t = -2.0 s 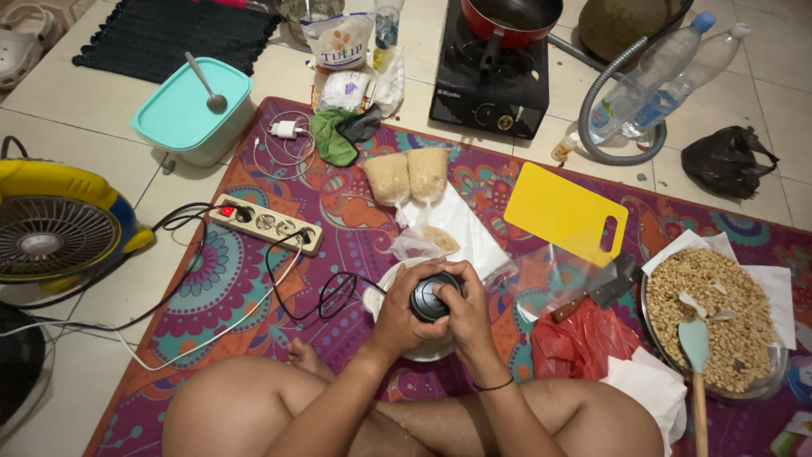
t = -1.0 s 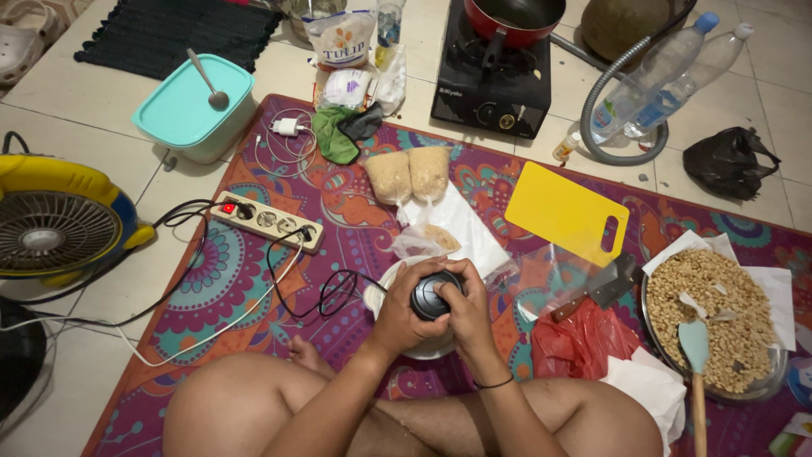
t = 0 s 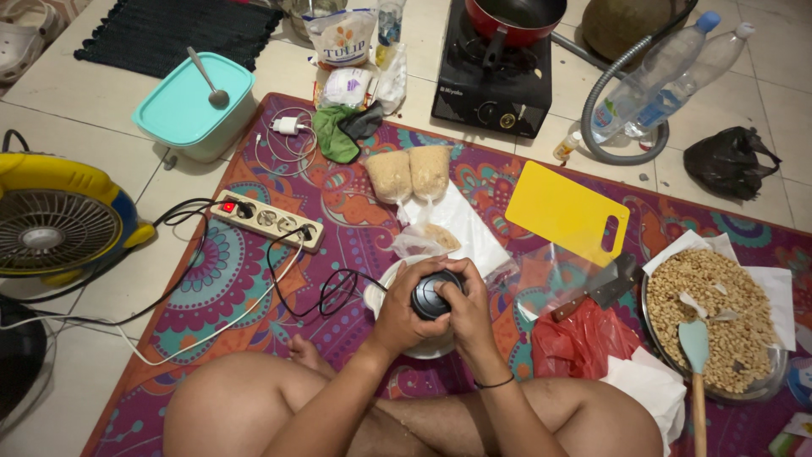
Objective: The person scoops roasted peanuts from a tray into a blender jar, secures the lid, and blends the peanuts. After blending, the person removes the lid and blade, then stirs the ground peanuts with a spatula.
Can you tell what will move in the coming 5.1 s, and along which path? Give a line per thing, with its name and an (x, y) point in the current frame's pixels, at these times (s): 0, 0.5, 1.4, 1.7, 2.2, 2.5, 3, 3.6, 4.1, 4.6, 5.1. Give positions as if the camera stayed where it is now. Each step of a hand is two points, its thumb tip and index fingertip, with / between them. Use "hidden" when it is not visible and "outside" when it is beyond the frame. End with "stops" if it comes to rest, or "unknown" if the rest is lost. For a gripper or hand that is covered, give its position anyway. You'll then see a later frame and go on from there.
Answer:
black and steel blender motor unit: (435, 296) (435, 295) (434, 294) (433, 295) (433, 295) (433, 295) (432, 295) (431, 295) (432, 294) (420, 298) (414, 307)
left hand: (448, 319)/(438, 267) (449, 320)/(438, 268) (449, 318)/(437, 266) (449, 318)/(438, 268) (449, 319)/(438, 268) (448, 317)/(438, 266) (448, 317)/(437, 267) (448, 318)/(437, 267) (447, 316)/(436, 265) (410, 336)/(393, 251) (405, 342)/(386, 270)
right hand: (440, 285)/(444, 272) (441, 285)/(445, 272) (439, 280)/(445, 271) (438, 281)/(444, 272) (438, 280)/(443, 270) (439, 280)/(441, 271) (438, 279)/(443, 270) (436, 281)/(440, 270) (437, 281)/(441, 270) (409, 321)/(434, 258) (406, 321)/(424, 270)

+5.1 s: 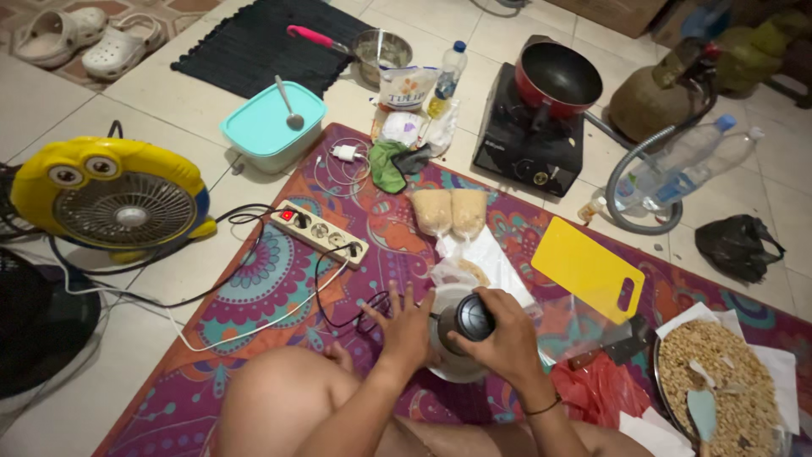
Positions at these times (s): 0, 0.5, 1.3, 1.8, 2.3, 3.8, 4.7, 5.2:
black and steel blender motor unit: (467, 322) (471, 280) (402, 254) (403, 243) stops
clear plastic blender lid: (458, 340) (458, 340) (458, 340) (458, 340) (458, 340) (442, 265) (338, 296) (337, 301)
black power plug with cord: (353, 249) (353, 249) (353, 249) (354, 236) (360, 212) hidden (367, 234) (367, 234)
left hand: (438, 361)/(428, 291) (419, 306)/(420, 253) (314, 237)/(313, 232) (329, 233)/(328, 235) (335, 241)/(331, 238) (387, 243)/(392, 245) (327, 248)/(322, 246) (326, 254)/(315, 248)
right hand: (454, 336)/(476, 291) (457, 285)/(482, 245) (401, 222)/(402, 222) (356, 235)/(349, 228) (365, 215)/(356, 206) (532, 304)/(526, 292) (461, 337)/(467, 328) (455, 331)/(459, 321)

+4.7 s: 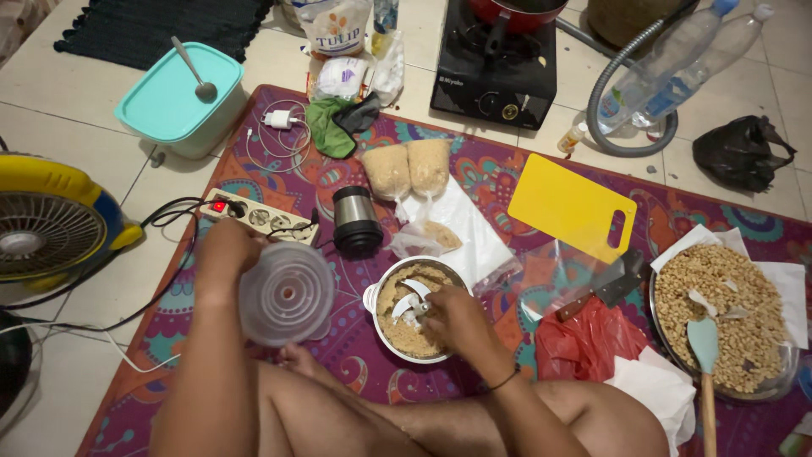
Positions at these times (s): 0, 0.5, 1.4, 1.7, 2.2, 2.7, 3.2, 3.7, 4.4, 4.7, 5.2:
blender blade with white shaft: (414, 303) (412, 303) (426, 303) (431, 303) (426, 301) (425, 299) (434, 299) (415, 284) (283, 290) (290, 289) (298, 299)
left hand: (265, 243)/(260, 240) (266, 249)/(255, 242) (300, 249)/(273, 247) (318, 246)/(294, 236) (331, 253)/(312, 236) (332, 255)/(313, 237) (334, 255)/(315, 237) (230, 199)/(221, 190) (201, 198)/(191, 186) (204, 198)/(195, 184) (207, 198)/(200, 185)
right hand: (425, 320)/(431, 309) (418, 315)/(422, 302) (452, 305)/(455, 295) (455, 302)/(455, 295) (454, 299)/(455, 298) (456, 293)/(456, 302) (463, 295)/(462, 295) (449, 280)/(446, 279) (293, 285)/(296, 278) (300, 286)/(297, 276) (309, 288)/(305, 276)

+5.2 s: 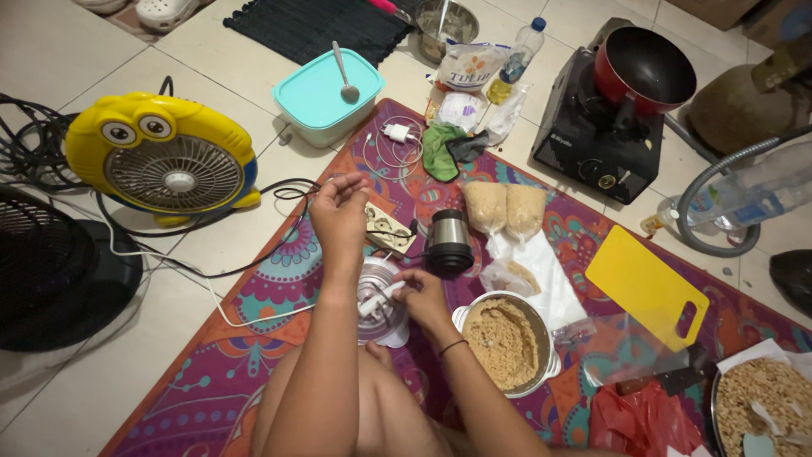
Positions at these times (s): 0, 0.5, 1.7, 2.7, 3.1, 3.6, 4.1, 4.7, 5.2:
blender blade with white shaft: (378, 300) (377, 300) (368, 275) stops
teal spatula with wooden handle: (760, 448) (760, 448) (760, 448) outside outside (610, 374) (561, 323) (562, 318) (577, 358)
left hand: (364, 190)/(360, 177) (366, 191)/(363, 177) (396, 201)/(399, 166) (463, 276)/(464, 265) (474, 286)/(470, 278) (450, 294)/(446, 295) (454, 297)/(450, 296) stops
right hand: (396, 293)/(395, 281) (399, 281)/(396, 277) (611, 353)/(607, 340) outside outside (605, 390)/(581, 359) (552, 332)/(531, 319) (549, 332)/(536, 324) (559, 357)/(559, 361)

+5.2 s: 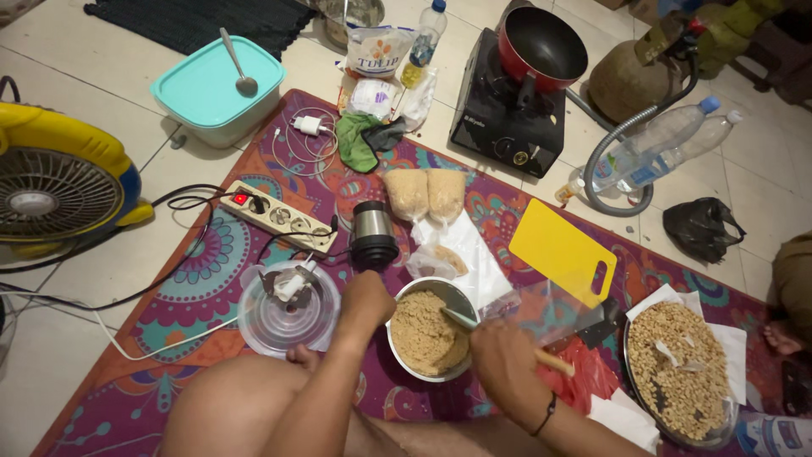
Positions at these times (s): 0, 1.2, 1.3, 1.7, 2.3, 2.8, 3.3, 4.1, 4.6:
teal spatula with wooden handle: (501, 340) (503, 332) (506, 335) (493, 345) (507, 342) (511, 353) (494, 352) (512, 311) (487, 305)
right hand: (488, 339)/(489, 342) (495, 355)/(485, 332) (497, 348)/(491, 332) (480, 360)/(471, 343) (496, 362)/(485, 344) (497, 371)/(493, 360) (476, 363)/(476, 362) (489, 307)/(497, 307) (467, 305)/(471, 305)

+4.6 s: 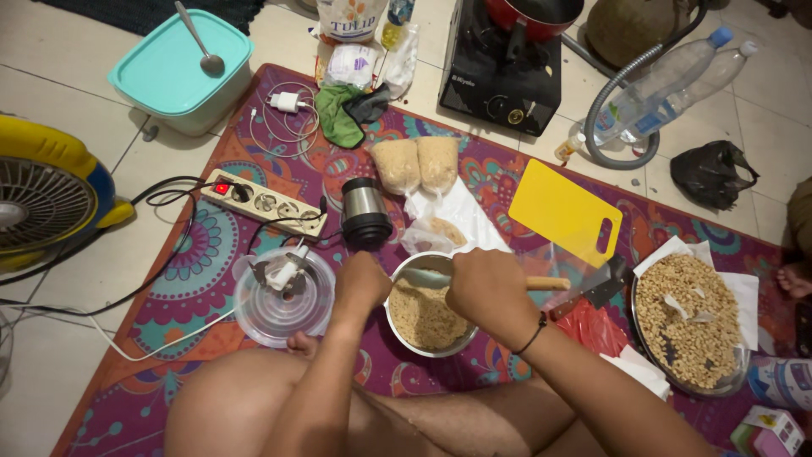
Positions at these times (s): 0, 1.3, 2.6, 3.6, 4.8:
teal spatula with wooden handle: (480, 281) (465, 263) (512, 304) (507, 309) (508, 319)
right hand: (463, 280)/(467, 279) (453, 285)/(449, 274) (497, 309)/(500, 312) (489, 308)/(489, 312) (486, 318)/(508, 316)

